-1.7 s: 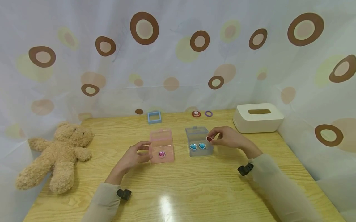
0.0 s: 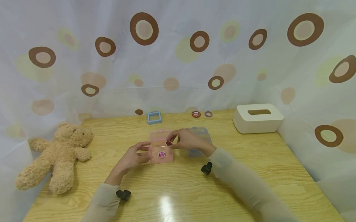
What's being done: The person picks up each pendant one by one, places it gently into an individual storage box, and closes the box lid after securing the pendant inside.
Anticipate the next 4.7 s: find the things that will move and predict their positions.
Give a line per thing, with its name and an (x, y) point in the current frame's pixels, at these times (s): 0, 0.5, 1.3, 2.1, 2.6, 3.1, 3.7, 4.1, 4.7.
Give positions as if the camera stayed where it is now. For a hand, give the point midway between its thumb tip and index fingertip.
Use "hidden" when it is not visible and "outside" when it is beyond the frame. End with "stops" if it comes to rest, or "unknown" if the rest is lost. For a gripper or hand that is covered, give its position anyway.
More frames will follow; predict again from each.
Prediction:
pink heart pendant: (169, 144) (164, 149) (167, 152) stops
right hand: (173, 144) (168, 149) (169, 148) (173, 136) (173, 134) (172, 134) (174, 127) (174, 128) (175, 130)

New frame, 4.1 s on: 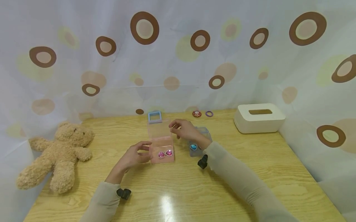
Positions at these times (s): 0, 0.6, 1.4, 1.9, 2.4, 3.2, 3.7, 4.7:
left hand: (157, 148) (157, 148) (156, 148) (156, 146) (156, 147) (159, 140) (176, 137) (196, 143)
right hand: (174, 128) (175, 130) (174, 142) (176, 146) (175, 146) (188, 133) (201, 126) (210, 127)

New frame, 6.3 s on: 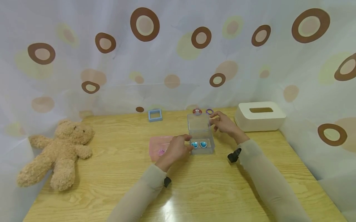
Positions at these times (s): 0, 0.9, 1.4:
right hand: (213, 118) (215, 117) (215, 125)

